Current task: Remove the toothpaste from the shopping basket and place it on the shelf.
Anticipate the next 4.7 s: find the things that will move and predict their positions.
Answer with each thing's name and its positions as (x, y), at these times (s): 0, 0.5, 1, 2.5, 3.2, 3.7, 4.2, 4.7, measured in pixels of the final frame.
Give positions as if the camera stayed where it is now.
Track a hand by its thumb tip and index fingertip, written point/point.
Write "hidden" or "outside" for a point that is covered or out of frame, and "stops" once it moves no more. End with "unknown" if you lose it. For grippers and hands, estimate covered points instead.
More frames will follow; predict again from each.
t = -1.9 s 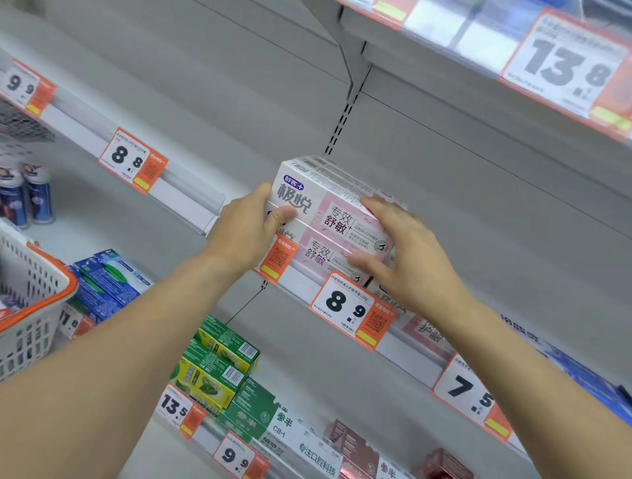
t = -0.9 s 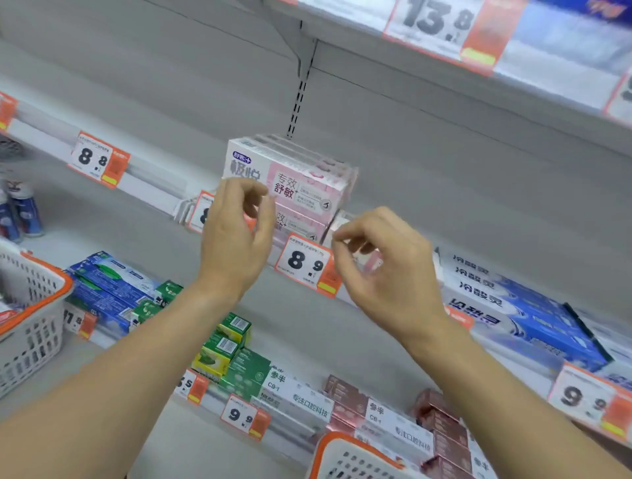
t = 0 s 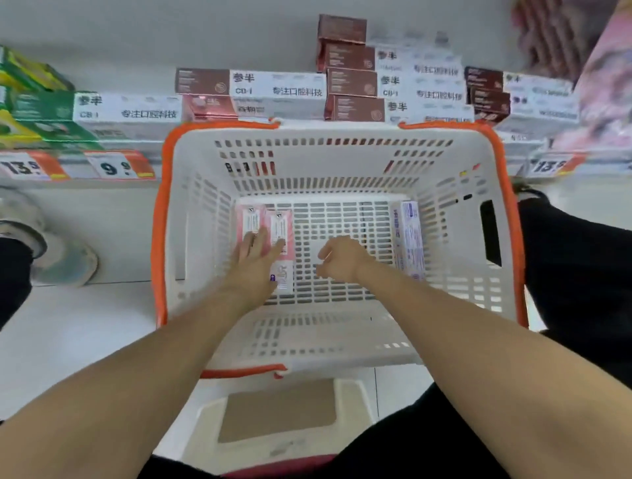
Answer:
pink and white toothpaste box: (281, 249) (288, 274) (302, 288) hidden hidden hidden hidden hidden
pink and white toothpaste box: (252, 237) (261, 258) (266, 281) outside outside outside outside outside
left hand: (273, 279)/(282, 239) (272, 279)/(257, 259) (276, 292)/(258, 274) unknown
right hand: (316, 270)/(320, 255) (290, 270)/(298, 236) (309, 278)/(320, 261) unknown

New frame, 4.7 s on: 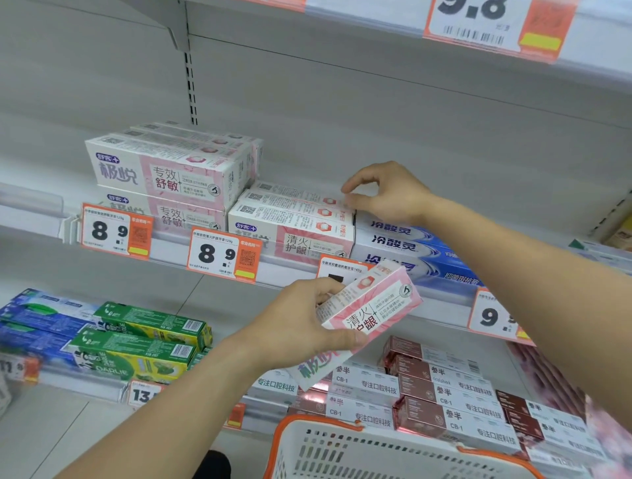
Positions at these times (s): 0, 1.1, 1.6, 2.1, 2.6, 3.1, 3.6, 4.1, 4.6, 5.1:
pink and white toothpaste box: (355, 321) (316, 183) (305, 182) (294, 182) (300, 186) stops
white and blue toothpaste box: outside outside outside outside outside outside outside outside outside (590, 461)
left hand: (364, 340)/(357, 304) (319, 242)/(314, 218) (318, 243)/(314, 219) (318, 242)/(313, 217) (318, 245)/(313, 216) (355, 246)/(349, 226) outside outside outside (559, 422)/(537, 409)
right hand: (346, 198)/(343, 195) (329, 177)/(328, 163) (324, 187)/(319, 175) (305, 198)/(299, 188) (317, 202)/(305, 192) (397, 217)/(386, 216) outside outside outside outside/(631, 466)

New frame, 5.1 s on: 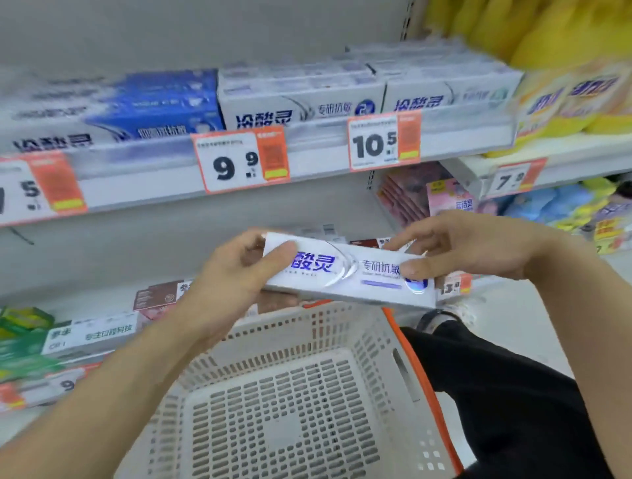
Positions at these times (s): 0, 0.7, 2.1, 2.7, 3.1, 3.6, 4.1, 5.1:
white and blue toothpaste box: (349, 271) outside (280, 46) (283, 54) stops
left hand: (294, 249)/(296, 245) (223, 122)/(206, 81) (220, 131)/(217, 105) (215, 135)/(213, 100) (216, 135)/(215, 102) (269, 90)/(248, 59) (343, 71)/(307, 53) (339, 65)/(310, 44)
right hand: (405, 276)/(386, 259) outside (255, 76)/(263, 51) (261, 80)/(261, 50) (383, 64)/(382, 56) (397, 68)/(384, 57) (383, 60)/(380, 38) (373, 58)/(379, 44)

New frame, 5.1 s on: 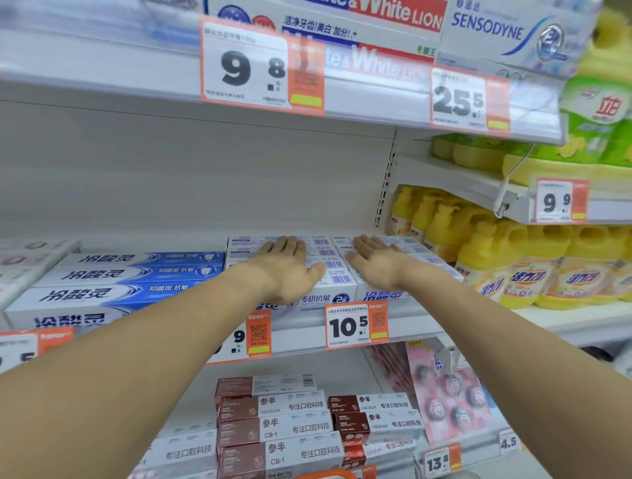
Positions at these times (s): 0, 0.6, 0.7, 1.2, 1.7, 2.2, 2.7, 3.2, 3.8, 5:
left hand: (321, 261)/(301, 237) (18, 299)/(33, 261) outside outside outside outside outside unknown
right hand: (348, 251)/(354, 237) (126, 295)/(141, 256) (92, 297)/(114, 255) (90, 326)/(99, 275) outside outside outside unknown

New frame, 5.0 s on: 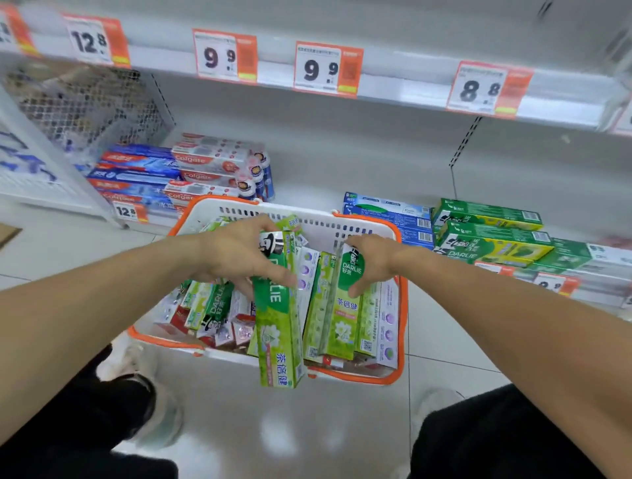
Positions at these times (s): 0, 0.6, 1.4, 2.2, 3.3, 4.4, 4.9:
green Darlie toothpaste box: (345, 301) (340, 262) (358, 254) (373, 269) (313, 171) outside (357, 7)
green Darlie toothpaste box: (278, 308) (256, 251) (257, 263) (289, 245) (278, 198) (269, 55) (268, 38)
left hand: (293, 286)/(286, 241) (251, 205)/(249, 221) (260, 216)/(257, 231) (287, 202)/(280, 214) (288, 148)/(286, 148) outside/(233, 27) outside/(230, 8)
right hand: (346, 295)/(344, 240) (349, 252)/(352, 230) (396, 249)/(396, 259) (408, 266)/(408, 239) (326, 246)/(325, 206) outside (418, 39)/(415, 6)

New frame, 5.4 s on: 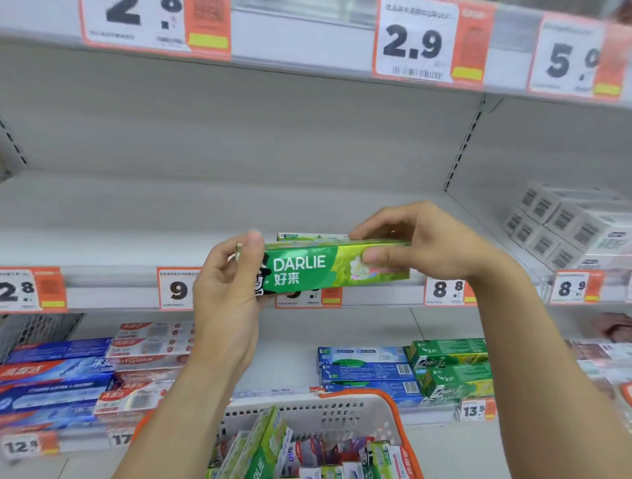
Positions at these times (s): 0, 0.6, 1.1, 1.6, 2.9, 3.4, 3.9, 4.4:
green Darlie toothpaste box: (334, 265) (338, 224) (338, 230) (340, 232) (349, 250) stops
green Darlie toothpaste box with pink end: (265, 446) (265, 446) (265, 446) (265, 446) (250, 452) (245, 455) (284, 421) (288, 430)
left hand: (261, 231)/(260, 237) (304, 270)/(292, 237) (295, 266)/(291, 246) (289, 258)/(287, 225) outside outside outside outside
right hand: (369, 260)/(355, 239) (364, 227)/(359, 216) (367, 247)/(356, 227) (369, 246)/(358, 233) outside/(276, 441) outside/(216, 470) outside/(270, 442) outside/(308, 438)

